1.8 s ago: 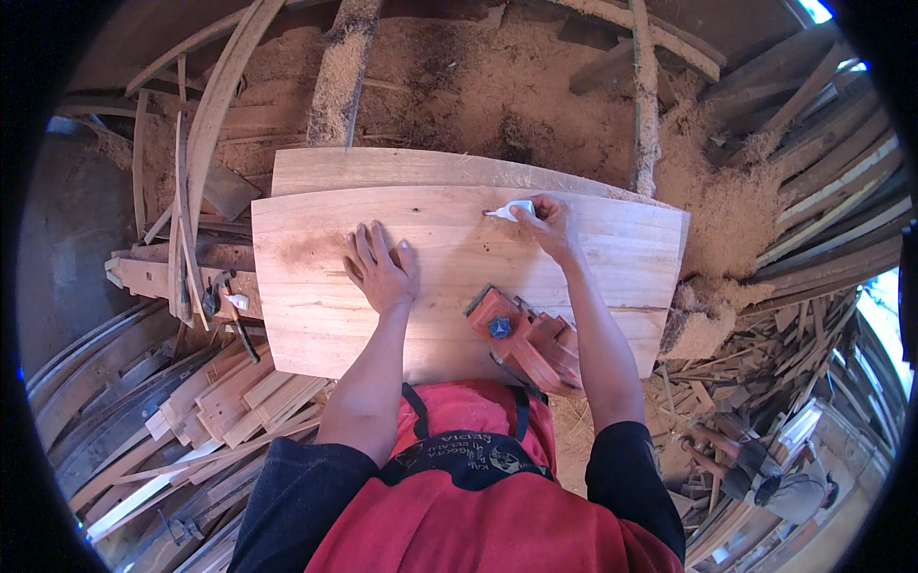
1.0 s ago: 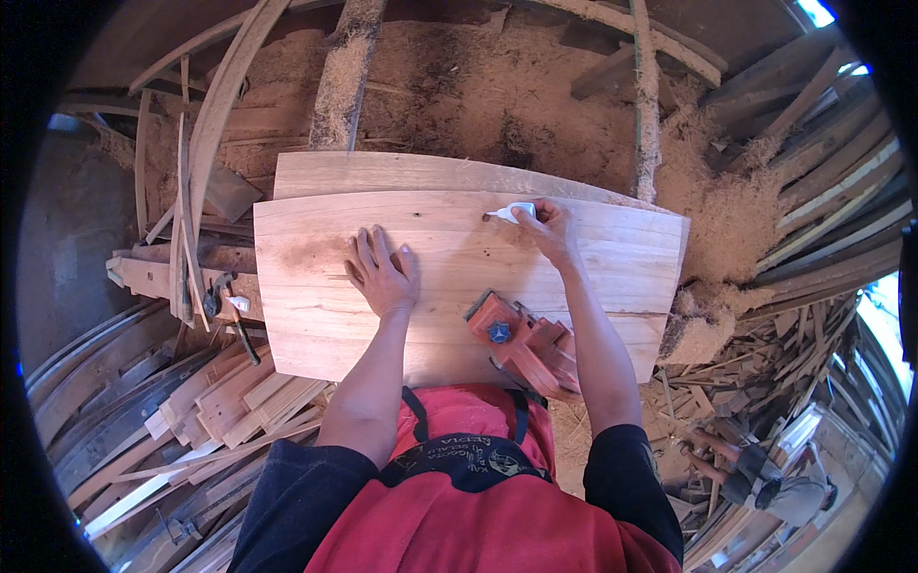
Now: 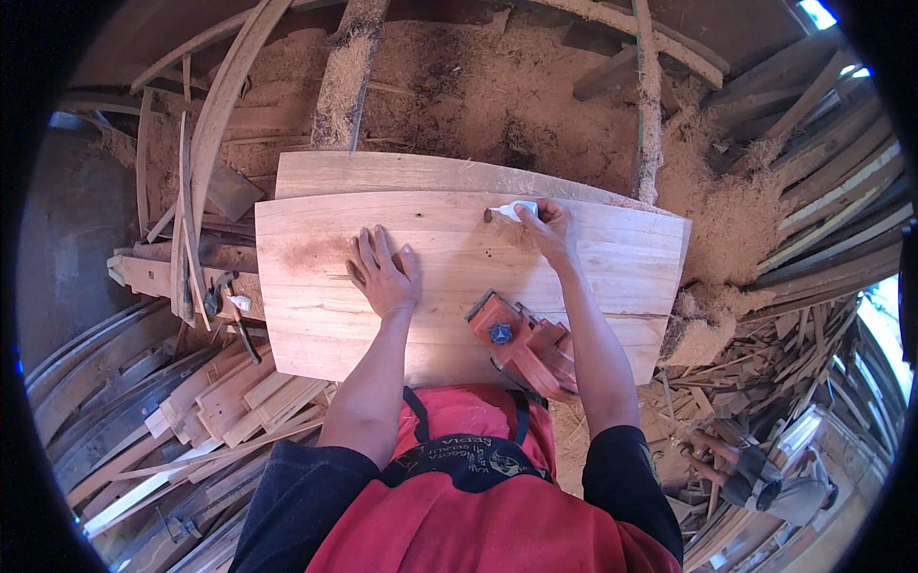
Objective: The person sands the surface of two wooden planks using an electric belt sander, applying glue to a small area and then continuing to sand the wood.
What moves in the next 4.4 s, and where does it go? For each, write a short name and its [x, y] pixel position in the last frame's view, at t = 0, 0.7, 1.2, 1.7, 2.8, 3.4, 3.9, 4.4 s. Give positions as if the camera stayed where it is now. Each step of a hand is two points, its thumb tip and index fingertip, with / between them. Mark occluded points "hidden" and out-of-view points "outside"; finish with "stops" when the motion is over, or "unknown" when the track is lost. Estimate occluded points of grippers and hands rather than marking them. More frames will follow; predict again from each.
small white glue bottle: [518, 211] [524, 212] [526, 211] [531, 215] [533, 220] [532, 223] [526, 222] [524, 223]
right hand: [518, 206]/[520, 208] [525, 207]/[527, 209] [527, 207]/[528, 210] [532, 208]/[534, 210] [534, 213]/[536, 216] [534, 216]/[536, 219] [526, 217]/[530, 222] [525, 217]/[527, 221]

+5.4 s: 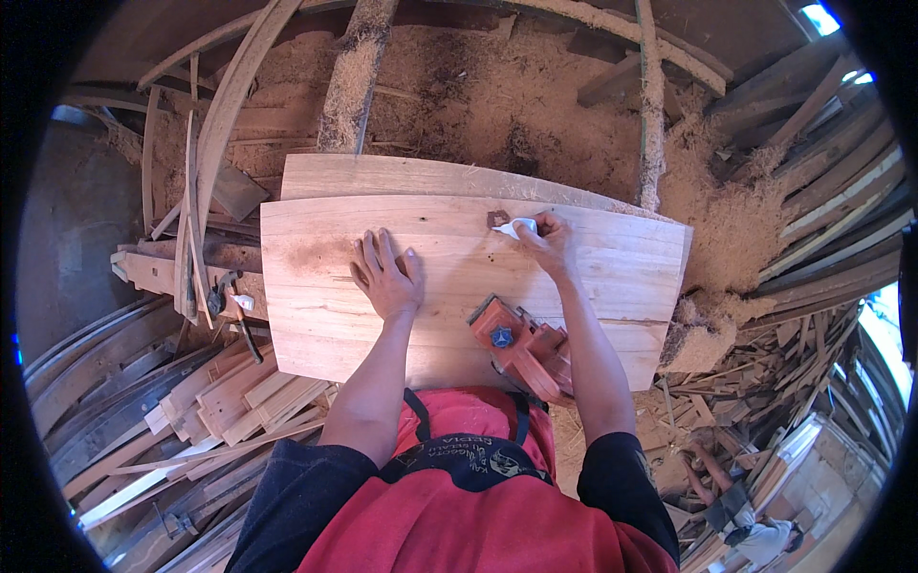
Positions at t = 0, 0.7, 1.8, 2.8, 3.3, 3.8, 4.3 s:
small white glue bottle: [518, 228] [526, 224] [527, 221] [343, 348] [241, 321] [249, 311] [259, 331]
right hand: [518, 223]/[523, 226] [527, 220]/[531, 223] [526, 215]/[530, 219] [385, 342]/[380, 319] [426, 353]/[429, 337] [448, 391]/[455, 380] [541, 377]/[564, 353]

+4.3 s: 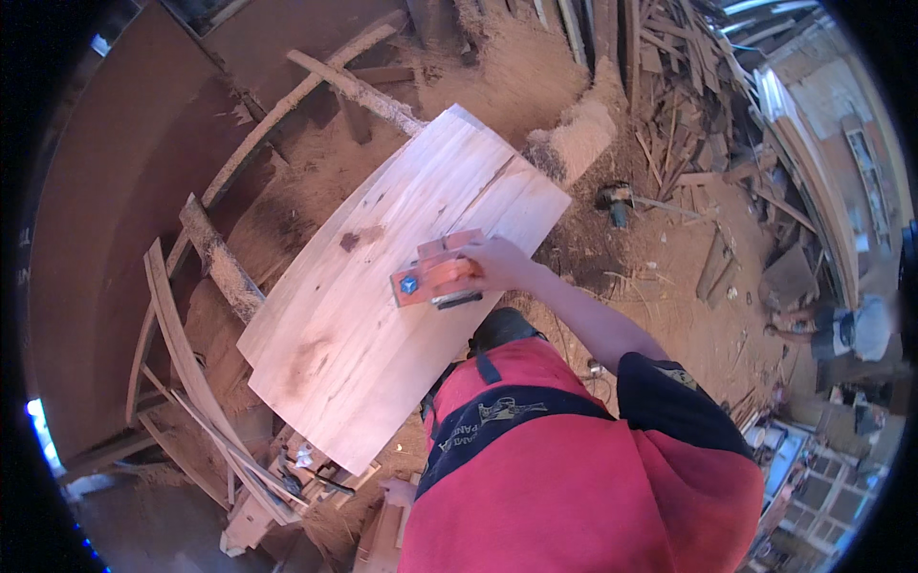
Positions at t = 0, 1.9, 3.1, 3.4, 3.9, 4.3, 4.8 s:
orange electric sander / planer: [443, 274] [621, 326] [639, 259] [635, 255] [632, 263] [625, 282] [630, 297]
wide pale wooden plank with dark knot: [397, 291] [404, 252] [400, 250] [400, 267] [406, 277] [420, 322] [417, 326]
left hand: [384, 470]/[391, 475] [318, 366]/[322, 366] [303, 356]/[312, 363] [308, 366]/[322, 376] [332, 374]/[348, 385] [430, 409]/[432, 408] [451, 381]/[455, 377]
right hand: [466, 278]/[458, 249] [624, 329]/[634, 322] [635, 265]/[637, 254] [638, 261]/[637, 250] [636, 270]/[632, 256] [626, 289]/[628, 281] [627, 307]/[629, 296]

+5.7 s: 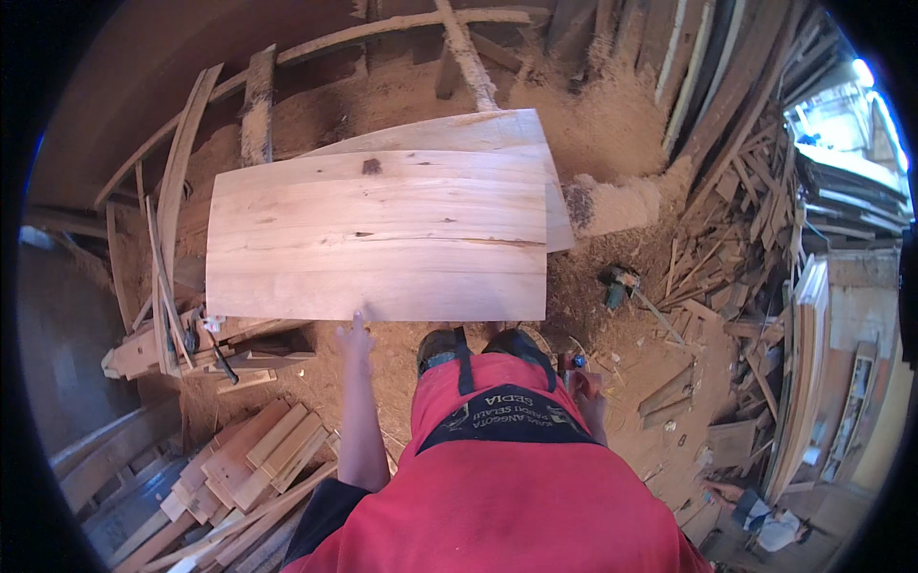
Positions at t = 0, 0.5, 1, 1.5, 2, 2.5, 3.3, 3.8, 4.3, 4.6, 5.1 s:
orange electric sander / planer: [577, 377] [592, 378] [624, 335] [636, 236] [615, 207] stops
wide pale wooden plank with dark knot: [376, 236] [389, 229] [389, 236] [374, 260] [373, 246] stops
left hand: [362, 313]/[357, 319] [468, 300]/[463, 303] [453, 305]/[442, 313] [411, 336]/[397, 339] [462, 404]/[459, 415] [476, 367]/[468, 370] [445, 441]/[446, 438] [453, 470]/[457, 466] [426, 457]/[429, 454] [411, 444]/[415, 443] [364, 393]/[367, 395]
right hand: [575, 390]/[583, 395] [586, 384]/[595, 391] [629, 338]/[638, 327] [651, 251]/[656, 222] [644, 215]/[633, 198] [638, 206]/[627, 194] outside outside/[441, 570] [532, 308]/[533, 305] [551, 283]/[554, 275] [540, 290]/[524, 298]

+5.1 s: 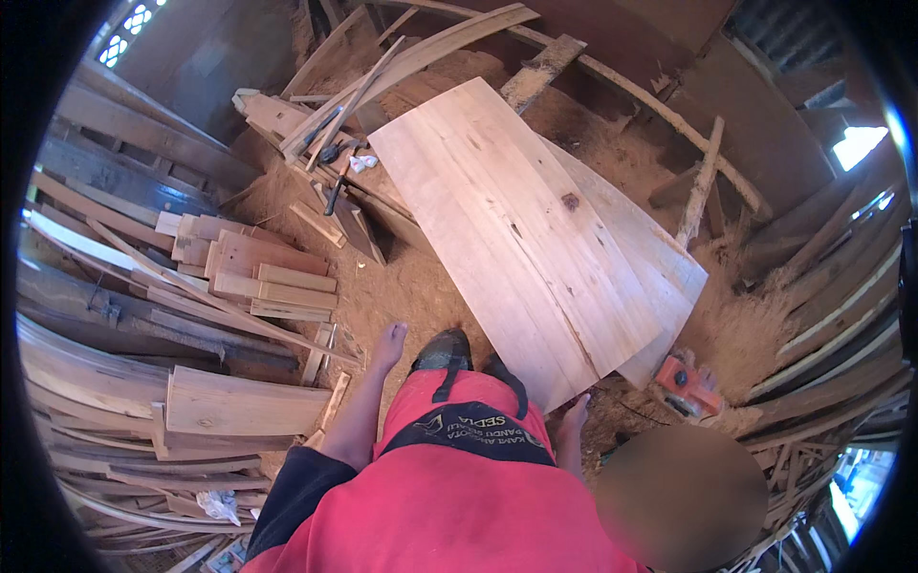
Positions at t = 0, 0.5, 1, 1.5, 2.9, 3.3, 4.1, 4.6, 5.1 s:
left hand: [403, 329]/[400, 332] [410, 219]/[395, 210] [385, 155]/[373, 145] [393, 155]/[377, 143] [417, 185]/[400, 170] [562, 239]/[566, 236] [571, 295]/[578, 288] [471, 150]/[453, 145] [500, 197]/[504, 194]
right hand: [586, 394]/[568, 389] [566, 409]/[552, 403] [555, 415]/[552, 417] [548, 417]/[546, 421] [549, 407]/[554, 412] [550, 408]/[554, 413] [548, 411]/[546, 416] [556, 417]/[563, 424] [548, 415]/[550, 422]

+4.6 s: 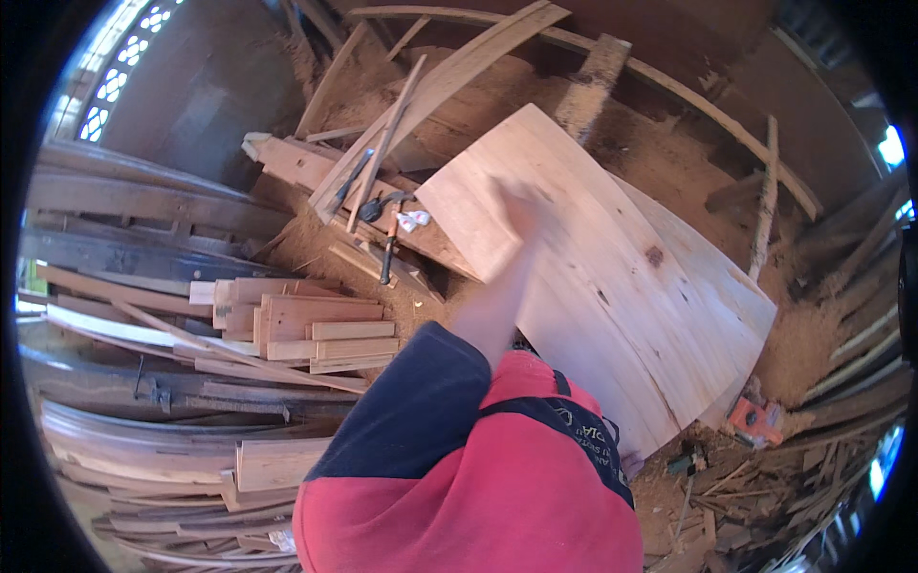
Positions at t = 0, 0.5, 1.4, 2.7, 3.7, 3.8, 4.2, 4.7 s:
wide pale wooden plank with dark knot: [595, 286] [584, 297] [580, 289] [582, 285] [575, 284] [583, 286] stops
left hand: [534, 199]/[511, 192] [578, 260]/[578, 249] unknown

